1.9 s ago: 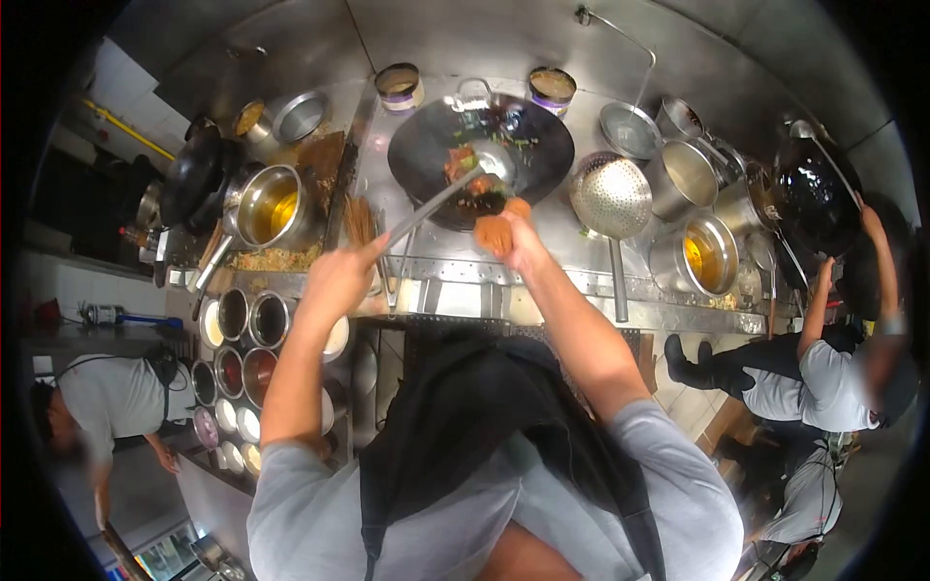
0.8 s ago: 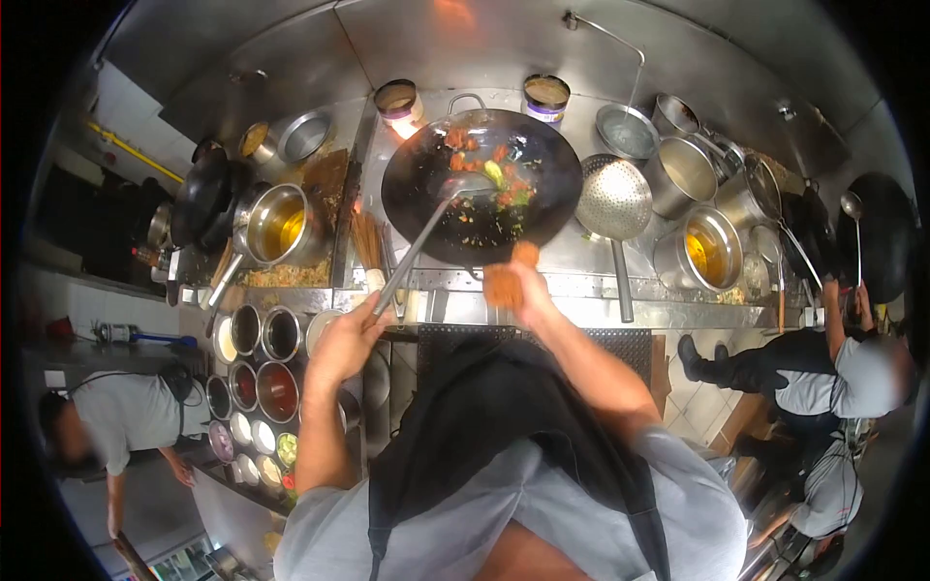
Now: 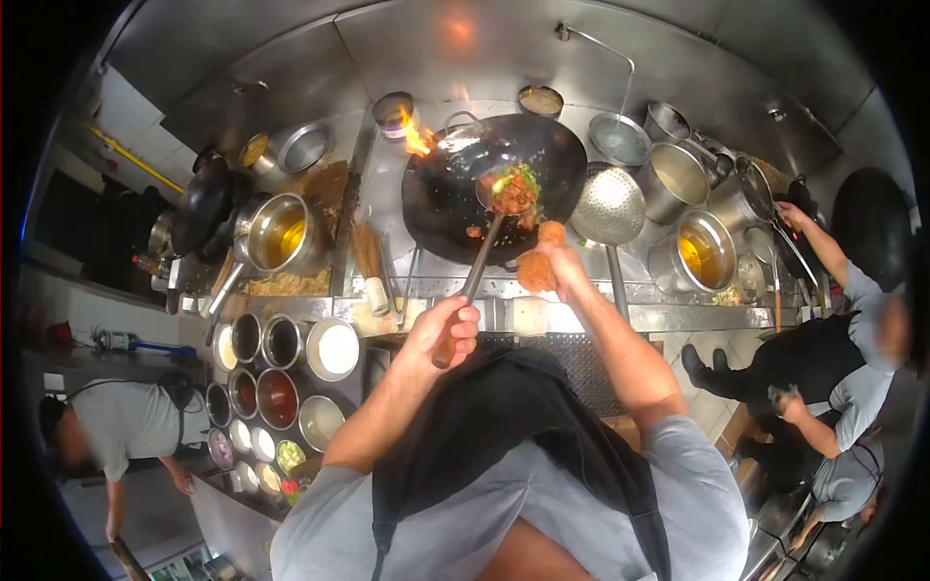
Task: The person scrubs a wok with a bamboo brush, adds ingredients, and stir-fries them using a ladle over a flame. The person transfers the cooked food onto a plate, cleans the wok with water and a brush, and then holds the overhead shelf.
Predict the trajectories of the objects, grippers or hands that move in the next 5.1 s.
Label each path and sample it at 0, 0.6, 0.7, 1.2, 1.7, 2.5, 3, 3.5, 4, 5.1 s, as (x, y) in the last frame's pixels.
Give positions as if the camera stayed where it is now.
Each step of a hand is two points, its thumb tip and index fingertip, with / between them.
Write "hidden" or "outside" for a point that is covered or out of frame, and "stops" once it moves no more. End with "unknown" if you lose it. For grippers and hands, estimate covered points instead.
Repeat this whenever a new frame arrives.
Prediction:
black wok: (494, 189) (503, 198) (503, 198) (481, 265) (445, 488) (472, 485) (513, 475) (537, 464) (540, 457) (529, 445)
long metal ladle: (484, 250) (466, 241) (465, 247) (507, 483) outside outside (594, 514) (614, 535) (593, 484) (627, 548)
orange cloth: (539, 264) (545, 299) (550, 296) (603, 310) (571, 442) (577, 437) (594, 444) (612, 427) (613, 432) (624, 409)
left hand: (462, 297)/(469, 293) (444, 318)/(445, 309) (455, 329)/(457, 318) (572, 502)/(546, 486) outside outside (673, 494)/(652, 514) (665, 517)/(638, 529) (619, 485)/(605, 483) (671, 539)/(648, 537)
right hand: (536, 246)/(532, 246) (539, 282)/(532, 277) (545, 278)/(537, 273) (590, 301)/(576, 302) (557, 453)/(542, 451) (561, 448)/(555, 448) (582, 448)/(581, 451) (598, 435)/(597, 437) (598, 437)/(596, 436) (610, 416)/(607, 418)

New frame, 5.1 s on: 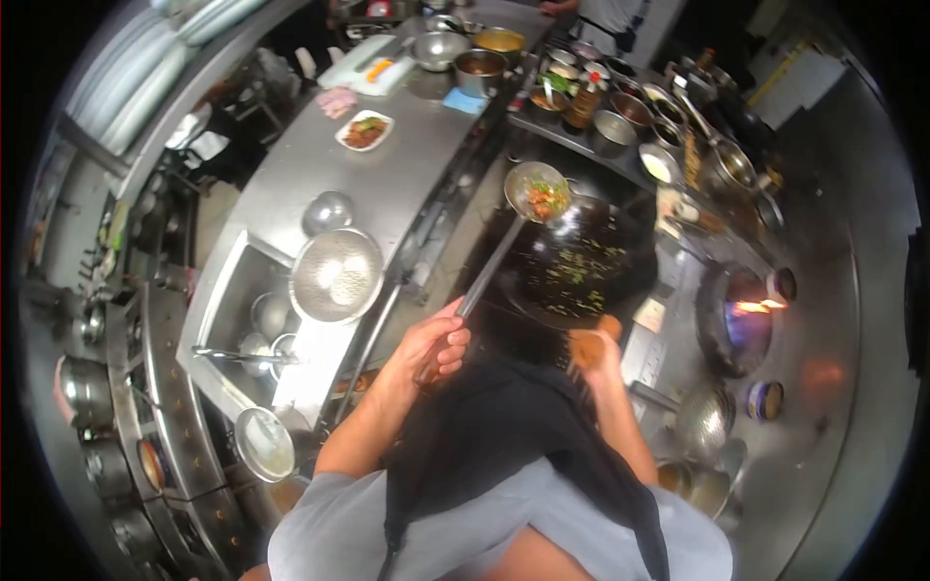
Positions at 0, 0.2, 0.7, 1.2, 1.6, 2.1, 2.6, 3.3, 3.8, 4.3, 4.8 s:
black wok: (573, 259) (623, 256) (742, 310) (752, 329) (746, 329) (745, 327) (747, 325) stops
long metal ladle: (498, 254) (406, 189) (351, 155) (368, 137) (368, 143) (372, 137) (533, 106) (799, 291) (790, 376) (748, 444) (770, 413)
orange cloth: (590, 346) (630, 353) (712, 350) (725, 357) (728, 349) (731, 343) (726, 329) (694, 334) (537, 379) (510, 426) (552, 411)
left hand: (457, 316)/(470, 295) (394, 267)/(385, 240) (363, 196)/(346, 180) (378, 194)/(360, 175) (380, 202)/(362, 180) (383, 200)/(364, 180) (524, 179)/(522, 164) (760, 253)/(774, 259) (780, 364)/(779, 362) (724, 433)/(728, 435) (760, 397)/(759, 398)
right hand: (595, 327)/(588, 326) (638, 332)/(632, 329) (728, 343)/(720, 338) (740, 352)/(735, 351) (743, 347)/(736, 341) (744, 339)/(738, 332) (737, 326)/(732, 319) (714, 340)/(698, 343) (549, 404)/(546, 397) (523, 445)/(516, 439) (572, 427)/(562, 424)

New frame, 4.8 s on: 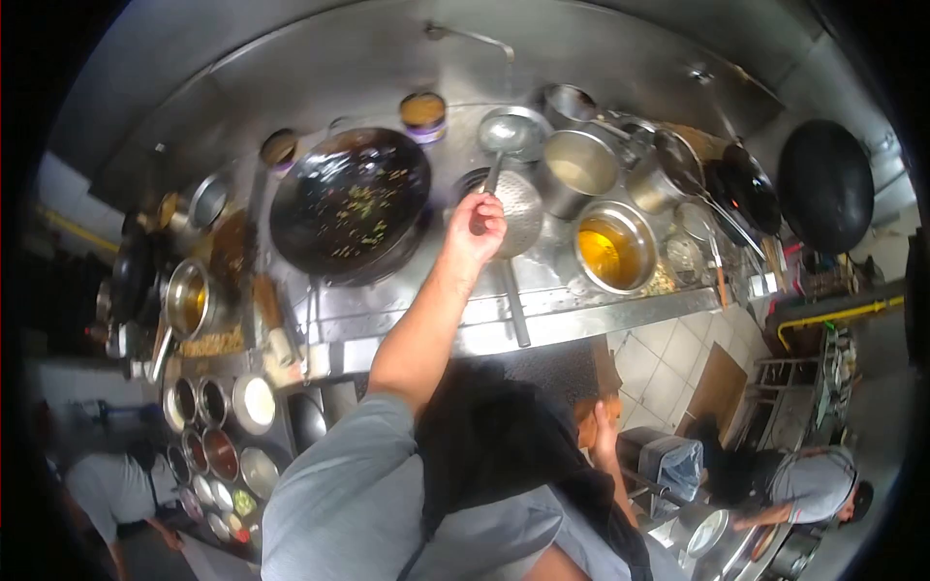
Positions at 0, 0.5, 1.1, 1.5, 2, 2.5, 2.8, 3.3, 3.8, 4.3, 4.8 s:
long metal ladle: (497, 166) (312, 261) (259, 242) (466, 166) (528, 154) (392, 191) (292, 293) (249, 260) (577, 260) (594, 276) (594, 276)
orange cloth: (593, 423) (363, 306) (375, 305) (584, 396) (598, 441) (537, 413) (477, 409) (503, 407) (578, 426) (520, 390) (347, 287)
left hand: (482, 193)/(484, 194) (303, 324)/(309, 313) (276, 328)/(262, 298) (467, 233)/(454, 203) (535, 169)/(532, 172) (380, 240)/(381, 237) (284, 353)/(288, 340) (276, 346)/(257, 311) (528, 309)/(545, 274) (427, 346)/(431, 332) (287, 344)/(261, 327)
right hand: (600, 401)/(593, 398) (366, 274)/(361, 287) (374, 280)/(382, 283) (597, 372)/(592, 369) (604, 420)/(598, 420) (548, 385)/(546, 382) (482, 383)/(482, 385) (502, 384)/(503, 383) (572, 405)/(569, 405) (511, 382)/(513, 379) (356, 258)/(357, 274)

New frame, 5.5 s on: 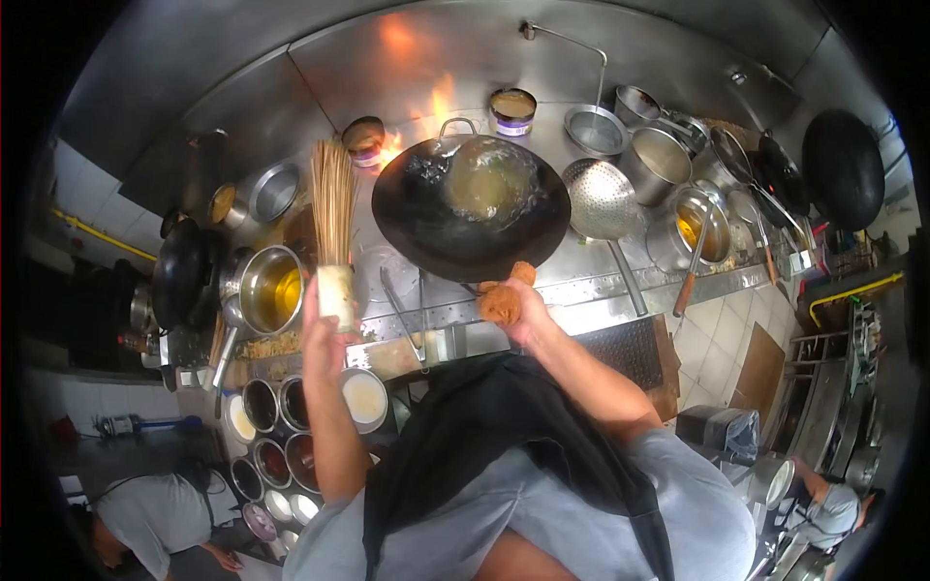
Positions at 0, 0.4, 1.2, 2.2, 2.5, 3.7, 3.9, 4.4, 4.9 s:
black wok: (471, 206) (484, 217) (488, 218) (462, 188) stops
long metal ladle: (697, 250) (697, 250) (697, 250) (697, 250) (700, 239) (631, 143) (625, 149) (642, 147) (609, 205)
orange cloth: (503, 301) (514, 312) (508, 320) (537, 324) stops
bamboo wok brush: (333, 240) (438, 184) (388, 188) (375, 286) (380, 309) stops
left hand: (335, 307)/(324, 270) (403, 224)/(398, 175) (367, 238)/(354, 202) (398, 299)/(390, 284) (412, 296)/(411, 286) (477, 358)/(476, 350) (478, 355)/(476, 347) (492, 297)/(488, 282) (503, 258)/(502, 251)
right hand: (503, 278)/(489, 278) (530, 287)/(506, 287) (516, 286)/(499, 293) (548, 320)/(564, 302) (686, 268)/(692, 271) (645, 173)/(645, 176) (632, 173)/(635, 175) (680, 164)/(662, 166) (668, 237)/(647, 234)

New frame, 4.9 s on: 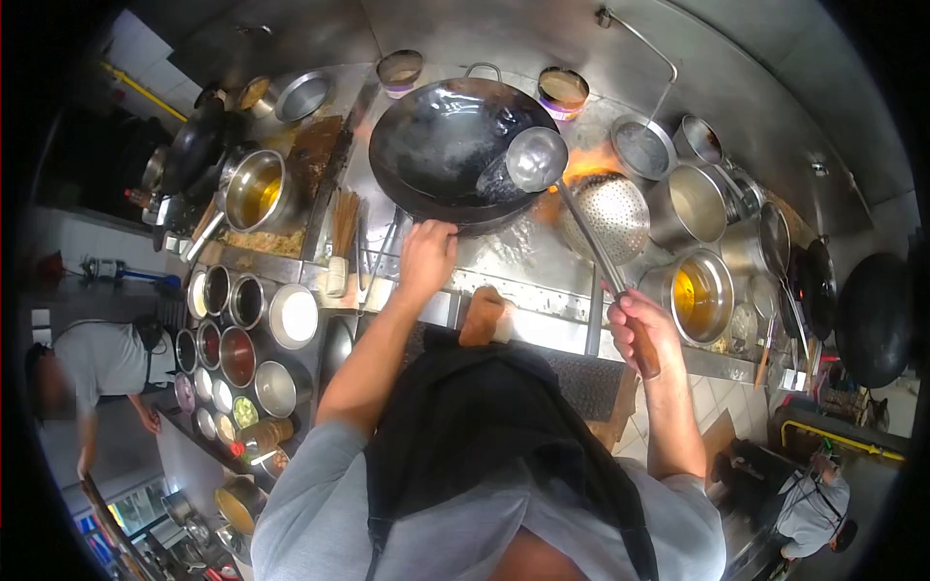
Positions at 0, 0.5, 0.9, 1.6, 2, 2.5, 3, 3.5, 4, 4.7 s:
long metal ladle: (581, 229) (658, 186) (657, 174) (569, 124) (520, 114) (678, 199) (696, 309) (685, 322) stops
bamboo wok brush: (341, 243) (341, 243) (341, 243) (341, 243) (341, 243) (339, 235) (336, 174) (489, 118) (492, 132) (431, 172)
left hand: (451, 239)/(452, 231) (373, 344)/(374, 341) (383, 342)/(383, 337) (363, 301)/(365, 297) (351, 286)/(354, 281) (343, 274)/(328, 256) (330, 225)/(311, 195) (471, 149)/(467, 133) (465, 150)/(466, 133) (407, 184)/(414, 167)
right hand: (630, 296)/(613, 280) (655, 246)/(665, 235) (676, 190)/(676, 191) (595, 148)/(585, 149) (520, 146)/(520, 144) (620, 283)/(649, 259) (645, 345)/(672, 337) (417, 234)/(422, 219) (420, 231)/(427, 230) (421, 229)/(427, 229)

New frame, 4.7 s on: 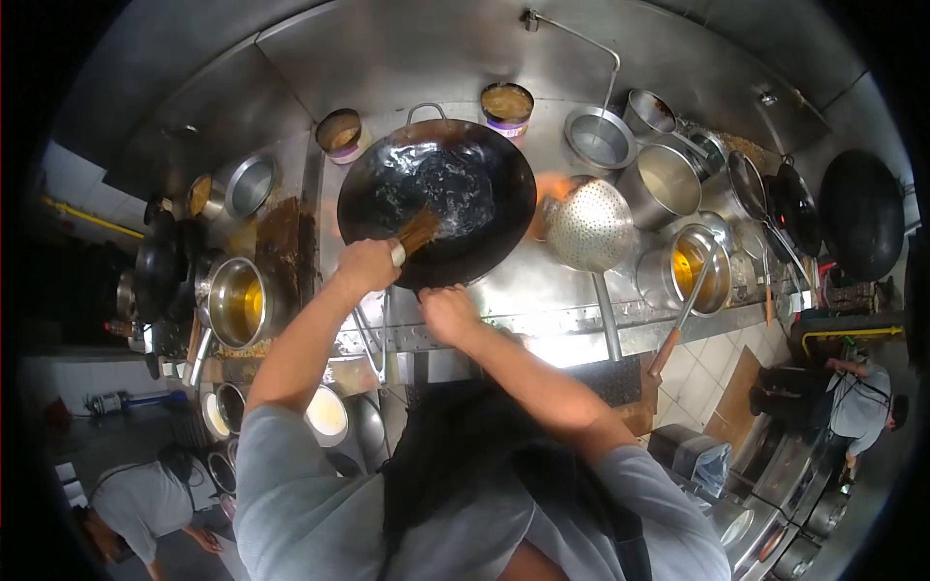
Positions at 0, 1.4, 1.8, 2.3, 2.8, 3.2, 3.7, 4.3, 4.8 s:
black wok: (436, 203) (448, 245) (473, 203) (453, 208) (434, 218) (433, 231) (441, 235) stops
bamboo wok brush: (411, 238) (287, 273) (338, 325) (348, 351) stops
left hand: (394, 262)/(394, 241) (288, 310)/(273, 287) (358, 358)/(339, 346) (349, 401)/(344, 390) (456, 485)/(447, 477) (524, 522)/(522, 517) (488, 520)/(486, 519) (517, 535)/(511, 533) (492, 513)/(491, 509)
right hand: (423, 303)/(429, 300) (474, 345)/(490, 344) (500, 276)/(509, 291) (480, 299)/(498, 301) (458, 320)/(470, 309) (451, 337)/(449, 326) (522, 373)/(506, 360) (515, 359)/(511, 356) (513, 346)/(500, 348)

